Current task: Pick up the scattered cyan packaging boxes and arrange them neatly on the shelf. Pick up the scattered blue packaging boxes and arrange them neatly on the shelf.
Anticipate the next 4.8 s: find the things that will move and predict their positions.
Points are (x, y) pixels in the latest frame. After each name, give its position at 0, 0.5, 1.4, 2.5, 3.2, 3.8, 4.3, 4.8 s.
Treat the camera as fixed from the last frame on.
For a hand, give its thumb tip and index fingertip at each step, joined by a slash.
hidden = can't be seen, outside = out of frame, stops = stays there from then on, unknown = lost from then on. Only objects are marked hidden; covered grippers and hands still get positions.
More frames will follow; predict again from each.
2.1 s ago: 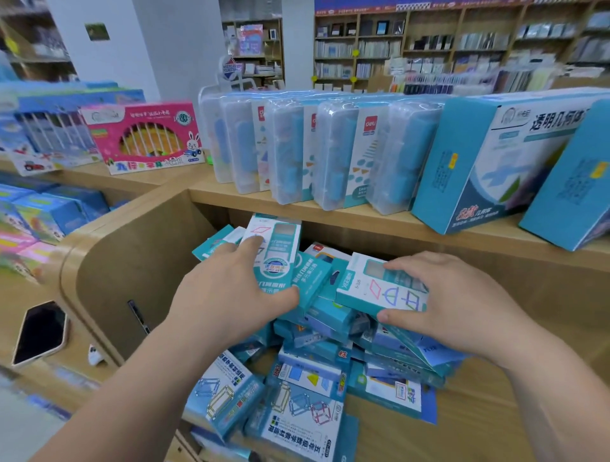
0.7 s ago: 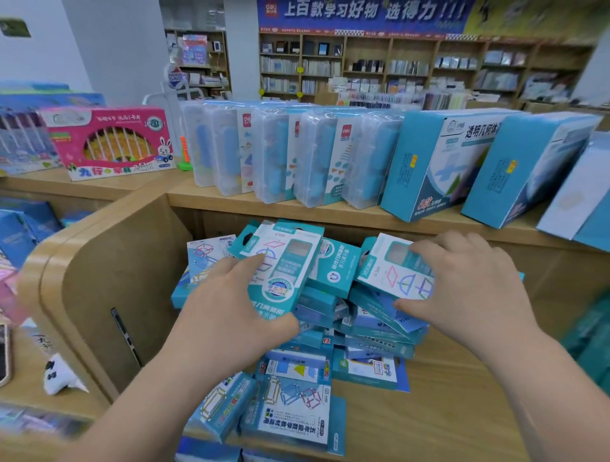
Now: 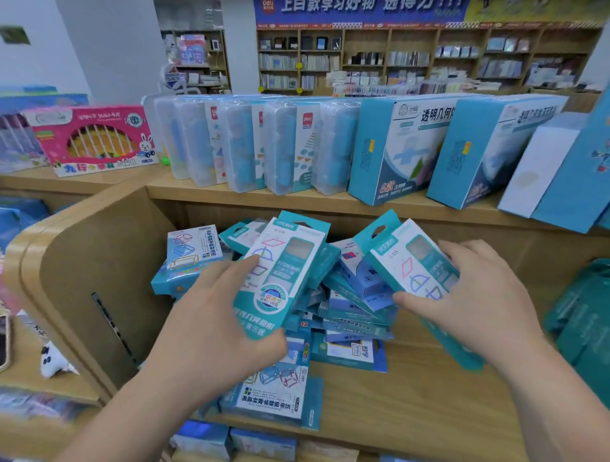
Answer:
cyan geometry box: (278, 276) (439, 328) (530, 378) (586, 393) outside outside outside outside
cyan geometry box: (419, 281) outside outside outside hidden hidden hidden hidden
left hand: (280, 337)/(262, 248) (534, 452)/(452, 304) outside/(557, 361) outside outside outside outside (534, 427)/(509, 397)
right hand: (394, 300)/(431, 246) (599, 397)/outside outside outside outside outside outside (606, 429)/(576, 399)

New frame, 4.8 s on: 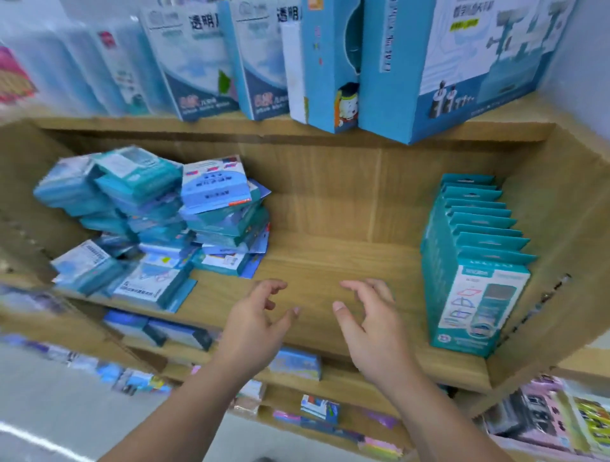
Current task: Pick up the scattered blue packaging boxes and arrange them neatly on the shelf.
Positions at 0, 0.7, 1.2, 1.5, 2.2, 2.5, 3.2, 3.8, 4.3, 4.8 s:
blue box with cuboid drawings: (84, 265) (84, 265) (83, 267) (79, 270) (65, 272) (65, 273) (48, 278) (110, 291) (202, 289) (316, 257)
blue box with cuboid drawings: (151, 283) (151, 283) (144, 282) (148, 286) (169, 286) (158, 290) (156, 297) (224, 311) (307, 307) (365, 298)
left hand: (297, 306)/(287, 284) (126, 277)/(123, 265) (102, 280)/(104, 264) (92, 283)/(101, 274) (68, 298)/(85, 284) (53, 277)/(43, 273) (45, 294)/(38, 276) (115, 311)/(121, 285) (203, 310)/(204, 283) (306, 278)/(294, 242)
right hand: (337, 304)/(337, 286) (160, 286)/(175, 273) (133, 303)/(151, 276) (142, 305)/(161, 280) (162, 299)/(177, 279) (140, 303)/(160, 291) (134, 305)/(193, 270) (211, 329)/(255, 285) (314, 320)/(333, 284) (369, 310)/(408, 273)

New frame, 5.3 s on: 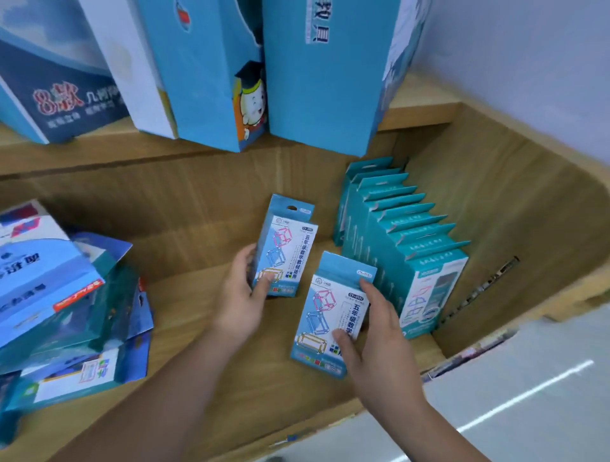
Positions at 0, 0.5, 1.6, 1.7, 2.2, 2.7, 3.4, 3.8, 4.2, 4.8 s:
blue box with cuboid drawings: (284, 248) (301, 231) (317, 193) stops
blue box with cuboid drawings: (332, 315) (334, 309) (303, 251) (303, 244) (312, 239) (327, 232) stops
left hand: (270, 273)/(259, 246) (293, 252)/(280, 240) (297, 269)/(280, 237) (298, 263)/(277, 224) (301, 245)/(294, 224) (315, 245)/(297, 223) (182, 360)/(162, 345) outside outside outside
right hand: (336, 328)/(362, 277) (333, 319)/(365, 272) (319, 273)/(329, 220) (317, 273)/(330, 219) (318, 274)/(339, 230) (324, 276)/(339, 239) (235, 329)/(230, 310) (79, 460)/(69, 438) outside outside

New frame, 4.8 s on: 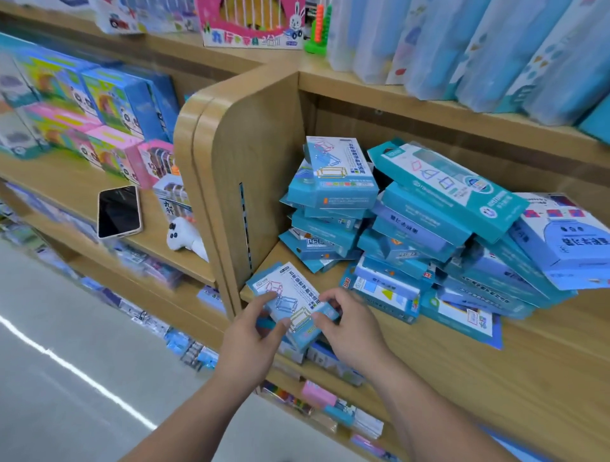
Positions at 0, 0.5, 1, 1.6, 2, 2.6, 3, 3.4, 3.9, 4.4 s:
blue box with cuboid drawings: (292, 303) (316, 315) (390, 297) (386, 311) (406, 349) outside outside outside outside outside
blue box with cuboid drawings: (339, 165) (339, 165) (342, 167) (332, 169) (315, 275) (519, 412) outside outside outside outside
left hand: (290, 316)/(281, 290) (292, 323)/(302, 291) (321, 184)/(315, 177) (322, 179)/(312, 165) (312, 307)/(268, 246) (504, 446)/(494, 378) outside outside outside outside
right hand: (315, 310)/(318, 299) (332, 311)/(339, 287) (409, 299)/(415, 272) (401, 310)/(412, 281) (422, 350)/(422, 320) outside outside outside outside outside

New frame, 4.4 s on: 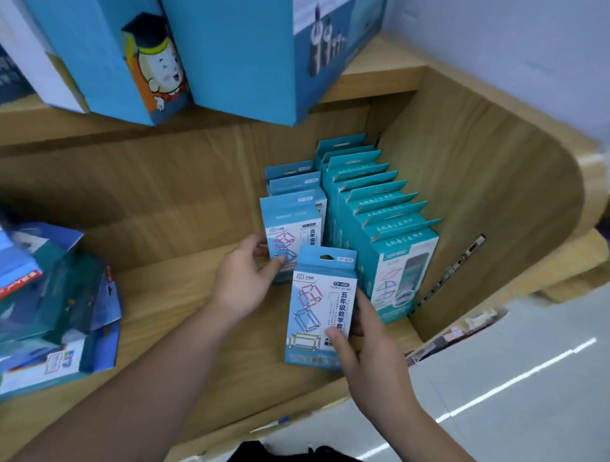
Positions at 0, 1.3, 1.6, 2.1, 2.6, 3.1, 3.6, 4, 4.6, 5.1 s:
blue box with cuboid drawings: (321, 309) (296, 253) (301, 254) (314, 252) stops
blue box with cuboid drawings: (292, 233) (303, 201) stops
left hand: (282, 257)/(273, 247) (285, 272)/(269, 247) (295, 268)/(281, 244) (307, 265)/(292, 240) (268, 296)/(249, 269) outside outside outside outside unknown
right hand: (328, 330)/(349, 283) (366, 313)/(374, 277) (375, 312)/(401, 267) (374, 318)/(400, 272) (337, 325)/(332, 287) (66, 353)/(61, 303) outside outside outside outside

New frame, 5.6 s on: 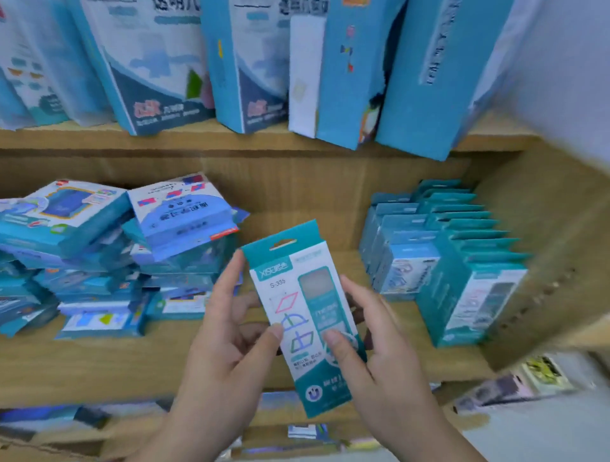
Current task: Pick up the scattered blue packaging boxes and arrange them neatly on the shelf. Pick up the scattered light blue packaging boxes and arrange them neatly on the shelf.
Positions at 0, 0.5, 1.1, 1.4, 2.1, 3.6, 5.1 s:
cyan geometry box: (307, 317) (492, 334) (499, 316) (501, 322) (508, 318) hidden (494, 315)
light blue box with red and blue squares: (181, 213) (181, 213) (181, 213) (181, 213) (181, 213) (184, 212) (336, 278)
left hand: (282, 326)/(248, 253) (451, 328)/(465, 273) (458, 315)/(479, 265) (465, 312)/(479, 269) (472, 314)/(475, 267) (159, 250)/(161, 227) (317, 275)/(319, 262)
right hand: (329, 330)/(336, 279) (488, 347)/(509, 302) (494, 348)/(516, 305) (488, 359)/(514, 314) (491, 361)/(503, 317) (215, 229)/(220, 218) (347, 296)/(350, 272)

